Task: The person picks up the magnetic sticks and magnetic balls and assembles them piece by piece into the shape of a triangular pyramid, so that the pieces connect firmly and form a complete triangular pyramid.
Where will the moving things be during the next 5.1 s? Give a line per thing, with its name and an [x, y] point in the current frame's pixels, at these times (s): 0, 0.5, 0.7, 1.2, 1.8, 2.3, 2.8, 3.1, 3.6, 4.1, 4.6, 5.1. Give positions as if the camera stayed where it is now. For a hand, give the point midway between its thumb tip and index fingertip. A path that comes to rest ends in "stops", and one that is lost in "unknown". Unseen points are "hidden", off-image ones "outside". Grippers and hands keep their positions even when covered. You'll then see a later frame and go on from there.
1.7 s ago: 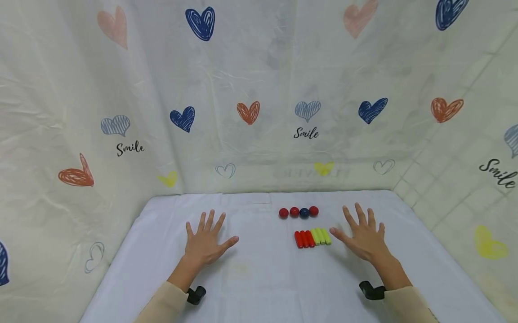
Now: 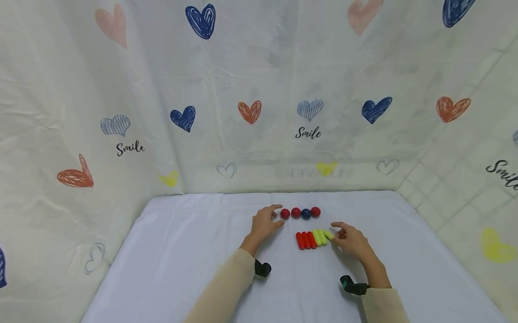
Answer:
red magnetic ball: [285, 214] [285, 214] [284, 214] [278, 217] [268, 228] [267, 237] [270, 239] [269, 240] [261, 239] [247, 236] [241, 237] [241, 238]
yellow magnetic stick: [329, 236] [334, 237] [336, 238] [336, 234] [317, 231] [293, 238] [284, 241] [283, 241] [276, 239] [261, 236] [254, 237] [254, 237]
left hand: [290, 215] [293, 214] [292, 214] [286, 217] [276, 229] [276, 237] [279, 241] [278, 240] [272, 240] [257, 238] [251, 239] [250, 239]
right hand: [340, 234] [344, 240] [346, 240] [345, 237] [325, 233] [300, 239] [292, 243] [291, 243] [294, 239] [317, 227] [329, 215] [323, 211]

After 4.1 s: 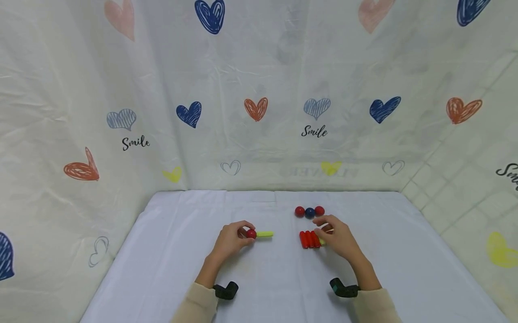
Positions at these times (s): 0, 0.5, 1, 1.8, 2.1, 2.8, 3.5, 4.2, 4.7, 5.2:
red magnetic ball: [320, 211] [320, 211] [319, 211] [325, 211] [320, 212] [290, 225] [271, 234] [270, 233] [271, 232] [267, 226]
right hand: [322, 227] [334, 215] [328, 211] [330, 212] [325, 213] [296, 226] [276, 235] [276, 233] [301, 222] [335, 228]

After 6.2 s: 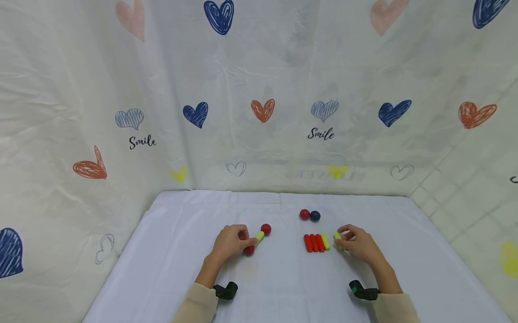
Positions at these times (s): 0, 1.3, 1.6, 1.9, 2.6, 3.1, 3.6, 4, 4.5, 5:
red magnetic ball: [249, 249] [252, 255] [252, 255] [253, 256] [254, 257] [260, 264] [262, 267] [260, 268] [267, 267] [267, 265]
yellow magnetic stick: [259, 238] [260, 241] [260, 241] [260, 241] [261, 241] [261, 248] stops
red magnetic ball: [265, 230] [266, 232] [266, 232] [266, 232] [266, 231] [262, 235] [260, 238] stops
yellow magnetic stick: [338, 240] [293, 239] [281, 240] [275, 241] stops
left hand: [259, 242] [266, 237] stops
right hand: [345, 238] [300, 239] [288, 240] [282, 241] [280, 242] [281, 242] [279, 243] [279, 244] [294, 230] [324, 217]

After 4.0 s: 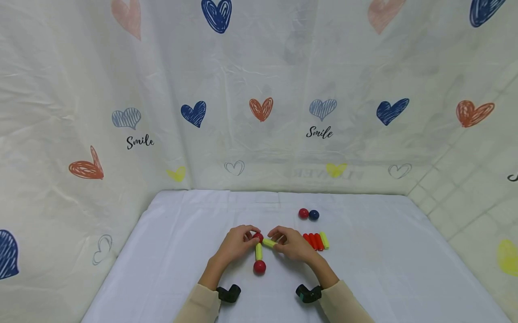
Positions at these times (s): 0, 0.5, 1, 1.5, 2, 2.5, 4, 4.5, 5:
red magnetic ball: [259, 267] [266, 266] [266, 264] [266, 265] [265, 264] [265, 263] [268, 261] stops
blue magnetic ball: [313, 215] [313, 215] [313, 215] [313, 215] [313, 215] [315, 216] [291, 229] [281, 234] [281, 233]
right hand: [278, 244] [293, 230] [322, 216] [328, 215] [322, 214] [322, 216] [297, 230] [287, 235] [288, 234]

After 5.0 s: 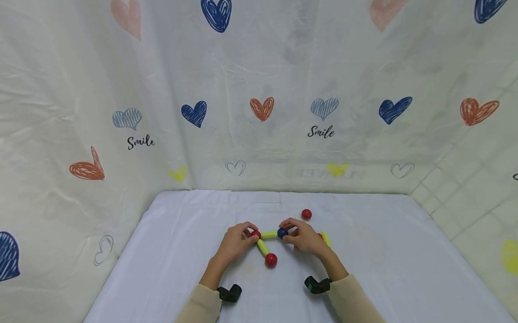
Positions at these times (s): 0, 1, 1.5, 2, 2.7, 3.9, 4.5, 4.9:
red magnetic ball: [271, 260] [276, 256] [276, 256] [275, 256] [277, 255] stops
yellow magnetic stick: [327, 240] [327, 240] [332, 240] [332, 237] [317, 230] [280, 237] stops
right hand: [289, 234] [333, 233] [338, 236] [338, 234] [323, 225] [286, 234] stops

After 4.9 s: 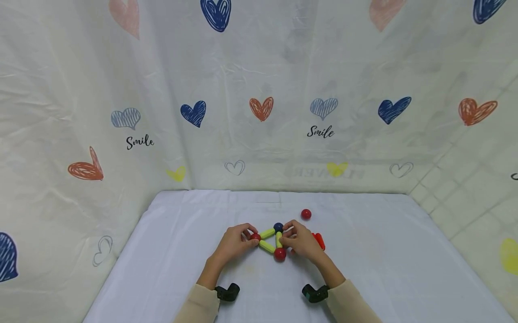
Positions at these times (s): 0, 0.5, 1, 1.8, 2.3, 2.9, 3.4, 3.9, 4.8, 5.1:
red magnetic ball: [280, 255] [281, 252] [282, 246] [283, 242] stops
blue magnetic ball: [278, 228] [277, 225] [273, 222] [270, 219] stops
yellow magnetic stick: [279, 240] [279, 238] [277, 234] [276, 230] stops
red magnetic stick: [321, 241] [321, 241] [321, 241] [326, 240] [326, 239] [319, 225] [302, 224] [289, 226] [285, 230] [285, 230]
right hand: [288, 236] [298, 229] [323, 221] [332, 236] [331, 237] [326, 221] [308, 223] [294, 225] [291, 230] [295, 229]

